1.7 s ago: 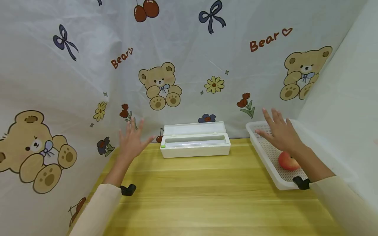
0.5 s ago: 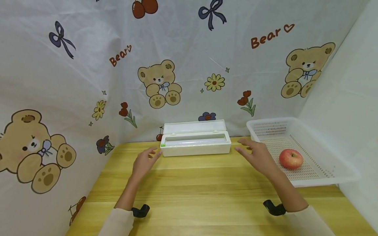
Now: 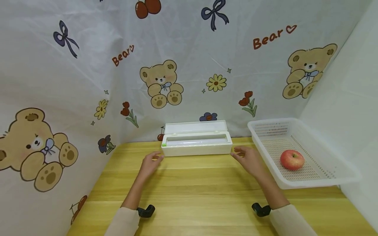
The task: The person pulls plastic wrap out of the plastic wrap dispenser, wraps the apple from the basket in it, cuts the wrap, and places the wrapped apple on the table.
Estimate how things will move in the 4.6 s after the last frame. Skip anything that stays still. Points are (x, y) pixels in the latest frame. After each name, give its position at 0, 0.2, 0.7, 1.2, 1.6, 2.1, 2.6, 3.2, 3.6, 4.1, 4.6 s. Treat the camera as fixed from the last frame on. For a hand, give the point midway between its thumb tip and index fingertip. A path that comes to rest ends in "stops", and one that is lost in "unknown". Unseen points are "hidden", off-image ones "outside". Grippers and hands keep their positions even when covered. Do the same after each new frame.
left hand: (164, 155) (166, 155) (170, 155) (173, 154) (175, 155) (175, 156) (172, 157) (172, 155) (171, 155) (171, 152) (170, 151)
right hand: (235, 152) (236, 152) (231, 152) (228, 151) (228, 152) (230, 153) (226, 152) (230, 153) (230, 152) (230, 149) (231, 148)

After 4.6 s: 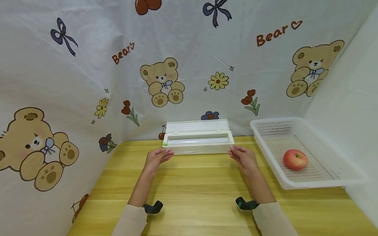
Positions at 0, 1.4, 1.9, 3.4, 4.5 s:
left hand: (171, 150) (169, 147) (169, 145) (166, 143) (162, 147)
right hand: (233, 148) (236, 143) (237, 142) (240, 139) (242, 143)

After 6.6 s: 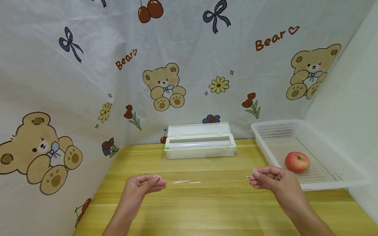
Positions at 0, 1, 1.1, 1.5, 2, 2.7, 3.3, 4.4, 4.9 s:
clear plastic wrap sheet: (204, 165) (204, 176) (205, 177) (205, 180) (204, 181) (205, 181) (204, 183) stops
left hand: (162, 178) (162, 198) (162, 201) (165, 206) (168, 207) (168, 206) (171, 210) (168, 224) (164, 216)
right hand: (256, 175) (258, 199) (259, 202) (257, 205) (252, 208) (247, 209) (247, 214) (249, 223) (250, 223)

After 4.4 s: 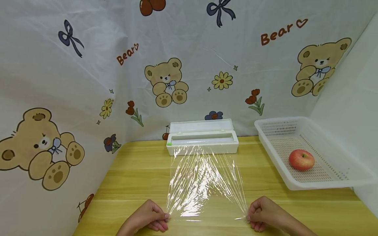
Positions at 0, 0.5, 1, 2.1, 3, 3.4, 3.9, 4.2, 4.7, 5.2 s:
left hand: (170, 221) (166, 213) (174, 195) (173, 195) (174, 196) stops
right hand: (251, 221) (253, 221) (257, 220) (291, 168) (312, 156) (315, 155) (313, 152) (312, 153) (308, 156) (307, 159)

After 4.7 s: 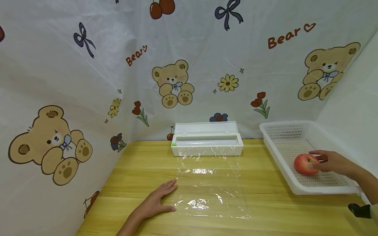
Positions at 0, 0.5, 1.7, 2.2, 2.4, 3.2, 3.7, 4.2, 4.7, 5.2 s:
red apple: (307, 165) (306, 164) (307, 152) (295, 152) (291, 153) (271, 157) (261, 158) (251, 160) (239, 165) (224, 167)
right hand: (314, 160) (313, 164) (315, 152) (302, 151) (297, 152) (274, 156) (265, 156) (254, 159) (241, 164) (226, 166)

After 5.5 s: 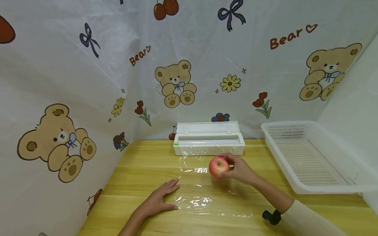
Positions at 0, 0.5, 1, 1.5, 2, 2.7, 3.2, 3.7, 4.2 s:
red apple: (219, 167) (213, 169) stops
right hand: (221, 166) (214, 168) (213, 167) (213, 168) (212, 169) (229, 174) (244, 191) (252, 207) (252, 213)

